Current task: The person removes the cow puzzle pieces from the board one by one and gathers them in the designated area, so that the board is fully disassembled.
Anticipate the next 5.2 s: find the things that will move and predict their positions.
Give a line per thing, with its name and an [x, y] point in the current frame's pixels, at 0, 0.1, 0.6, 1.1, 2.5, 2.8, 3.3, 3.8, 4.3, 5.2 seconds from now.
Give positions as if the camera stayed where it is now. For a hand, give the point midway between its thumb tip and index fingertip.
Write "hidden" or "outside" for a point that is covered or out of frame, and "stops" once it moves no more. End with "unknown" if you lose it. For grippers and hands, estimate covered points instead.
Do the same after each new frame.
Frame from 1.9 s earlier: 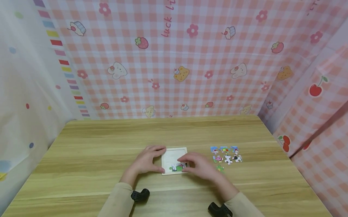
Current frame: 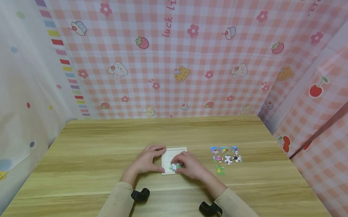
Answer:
puzzle piece with cow's front legs and grass: [175, 168] [175, 168] [175, 167] [176, 167] [212, 167] [222, 167] [231, 170] stops
right hand: [173, 165] [173, 165] [173, 165] [174, 163] [208, 161] [217, 161] [226, 165] [226, 165] [226, 165] [226, 161]

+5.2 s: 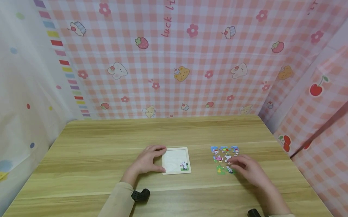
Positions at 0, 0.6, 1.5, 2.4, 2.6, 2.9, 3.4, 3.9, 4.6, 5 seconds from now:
corner puzzle piece with cow's hind legs and grass: [184, 166] [184, 166] [184, 166] [184, 166] [184, 166] [184, 166] [184, 166] [184, 166] [186, 166] [200, 165]
right hand: [226, 161] [203, 162] [182, 162] [181, 165] [182, 165] [181, 165] [181, 164] [182, 163] [183, 161] [196, 160]

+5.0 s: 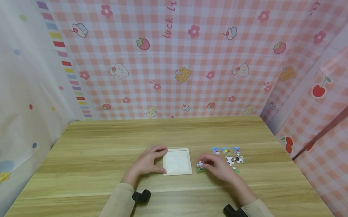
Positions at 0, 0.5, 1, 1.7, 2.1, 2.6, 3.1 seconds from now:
corner puzzle piece with cow's hind legs and grass: [201, 166] [228, 166] [244, 167] [245, 170] stops
right hand: [198, 161] [222, 160] [239, 160] [239, 163] stops

